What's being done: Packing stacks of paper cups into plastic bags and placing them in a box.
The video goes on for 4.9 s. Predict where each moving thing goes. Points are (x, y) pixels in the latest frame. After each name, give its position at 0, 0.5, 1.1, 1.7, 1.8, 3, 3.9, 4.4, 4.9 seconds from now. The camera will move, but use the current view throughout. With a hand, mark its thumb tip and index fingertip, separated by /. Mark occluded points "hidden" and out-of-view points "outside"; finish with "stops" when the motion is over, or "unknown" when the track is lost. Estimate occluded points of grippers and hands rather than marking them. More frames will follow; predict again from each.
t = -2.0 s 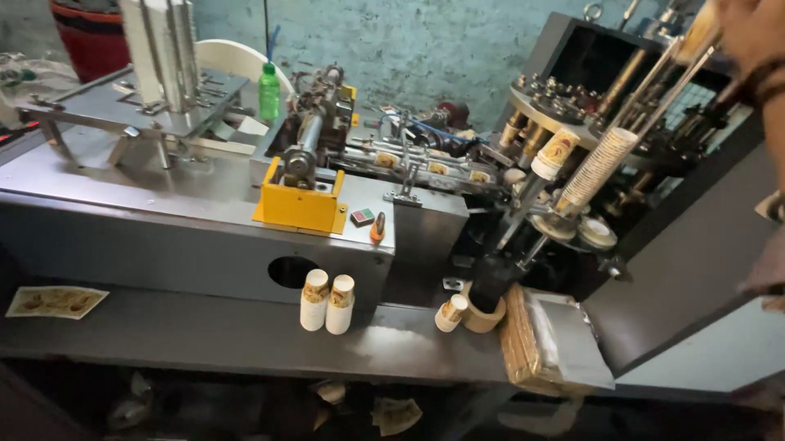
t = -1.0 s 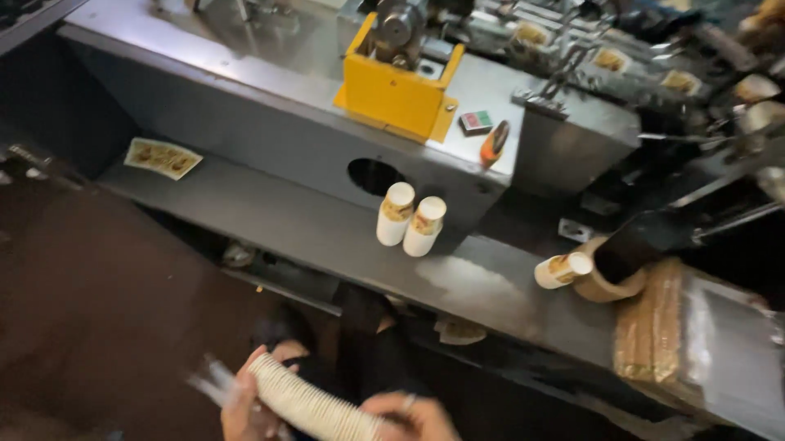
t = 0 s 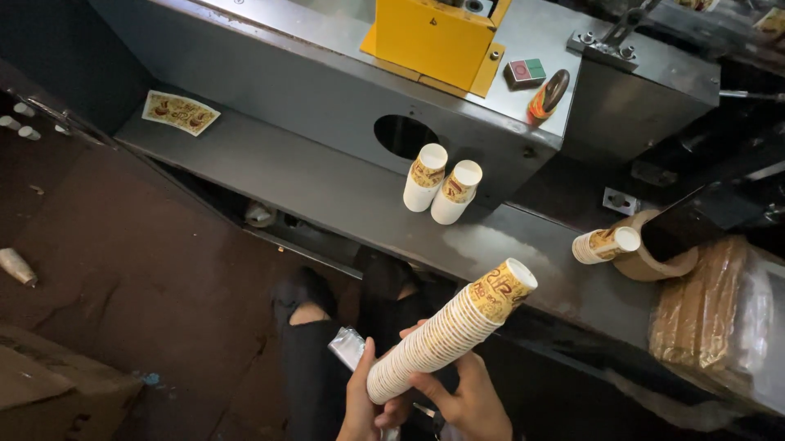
tall stack of paper cups: (449, 333) (485, 305) (536, 180) (526, 174) (527, 172) (539, 238) (528, 215) (524, 224) (524, 224)
small stack of paper cups: (605, 245) (605, 245) (605, 245) (605, 245) (605, 245) (605, 245) (605, 245) (605, 245) (584, 240)
clear plastic bag: (350, 350) (356, 338) (351, 387) (352, 396) (352, 397) (353, 393) (354, 392) (360, 360) (360, 353)
left hand: (368, 341)/(417, 359) (369, 331)/(417, 333) (349, 316)/(368, 316) (351, 317)/(367, 316) (351, 317)/(367, 316) (353, 315)/(368, 315) (351, 315)/(368, 315) (327, 310)/(372, 304) (341, 314)/(371, 306)
right hand: (411, 378)/(419, 330) (404, 384)/(409, 348) (489, 214)/(517, 187) (480, 207)/(507, 182) (482, 205)/(508, 180) (514, 251)/(547, 215) (519, 217)/(553, 180) (521, 269)/(549, 252) (568, 248)/(601, 240)

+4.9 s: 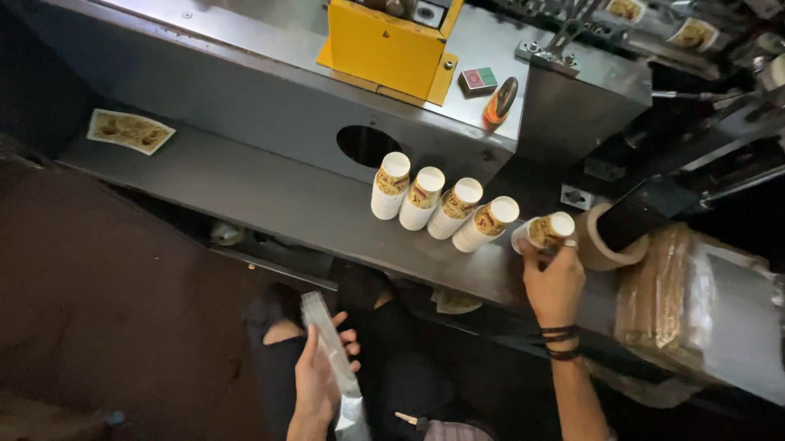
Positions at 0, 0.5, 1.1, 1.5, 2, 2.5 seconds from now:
small stack of paper cups: (541, 233) (539, 193) stops
clear plastic bag: (336, 365) (297, 362) (353, 366) (361, 378) (359, 362) (389, 359)
left hand: (313, 328)/(344, 316) (296, 363)/(326, 347) (357, 367)/(344, 337) (341, 367)/(320, 347) (355, 363)/(320, 341) unknown
right hand: (527, 241)/(556, 231) (512, 241)/(569, 212) (380, 371)/(383, 369) (368, 388)/(360, 380) (363, 381)/(359, 339) (387, 367)/(380, 343)

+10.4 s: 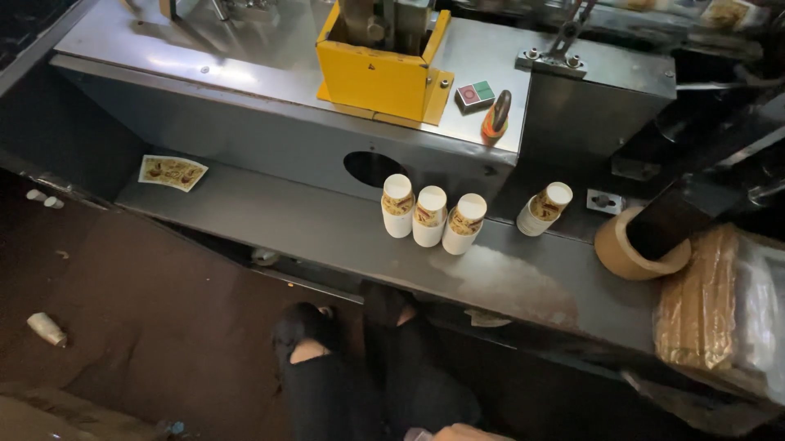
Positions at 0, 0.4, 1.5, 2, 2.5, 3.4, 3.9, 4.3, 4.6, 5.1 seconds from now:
clear plastic bag: (410, 337) (446, 301) (348, 425) hidden hidden (376, 410) (372, 408) (385, 413) stops
left hand: (403, 422)/(397, 433) (432, 290)/(444, 293) unknown
right hand: (417, 434)/(409, 423) (472, 244)/(469, 243) (388, 399)/(378, 411) (373, 432)/(362, 427) (369, 412)/(363, 391) (370, 396)/(374, 381) (380, 381)/(381, 382) (379, 383)/(369, 382) (390, 371)/(383, 375) (385, 402)/(398, 416)

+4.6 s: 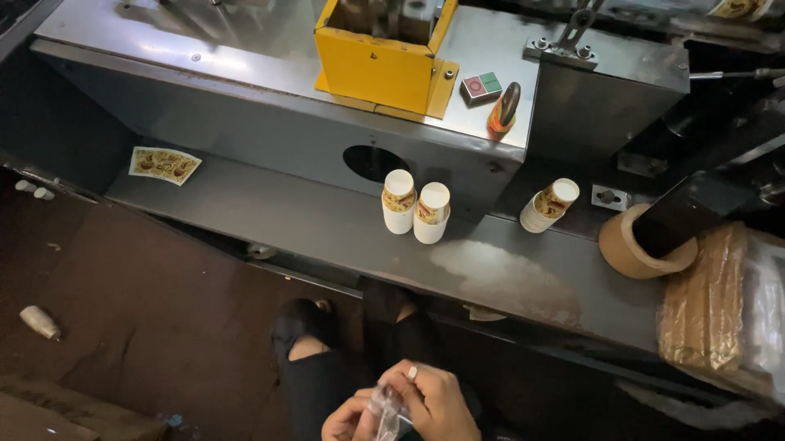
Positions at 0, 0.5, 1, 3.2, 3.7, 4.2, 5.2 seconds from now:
short stack of paper cups: (430, 213) (430, 213) (430, 213) (368, 414) hidden hidden hidden
clear plastic bag: (386, 414) (389, 416) (428, 426) (360, 414) hidden hidden hidden
left hand: (372, 407)/(379, 403) (376, 405)/(379, 413) (419, 432)/outside unknown
right hand: (393, 374)/(386, 378) (389, 407)/(402, 421) (447, 429)/(446, 425) (367, 407)/(368, 397) (365, 423)/(360, 389) (474, 363)/(468, 347) outside

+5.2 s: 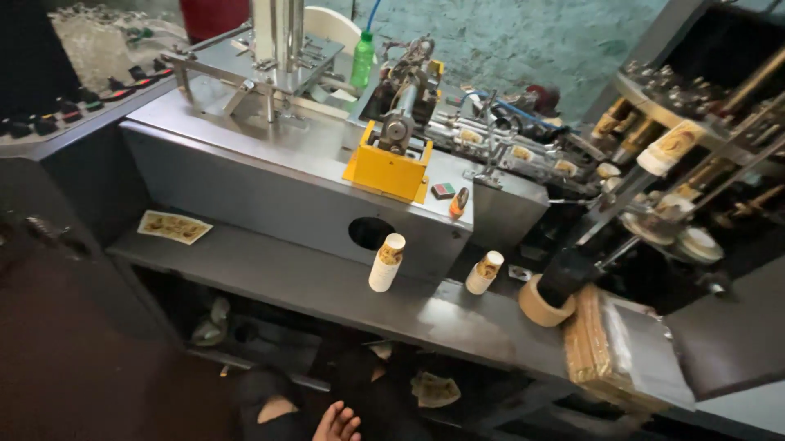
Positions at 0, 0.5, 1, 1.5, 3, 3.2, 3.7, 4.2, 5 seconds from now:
long stack of paper cups: hidden (614, 148) (305, 407) (401, 361) (435, 227) (431, 225) (441, 210) (448, 216) (470, 226)
left hand: (326, 410)/(337, 398) (320, 401)/(330, 398) (273, 352)/(280, 318) (289, 420)/(303, 414) (326, 398)/(338, 390) stops
right hand: (758, 132)/(773, 123) (575, 189)/(588, 166) unknown

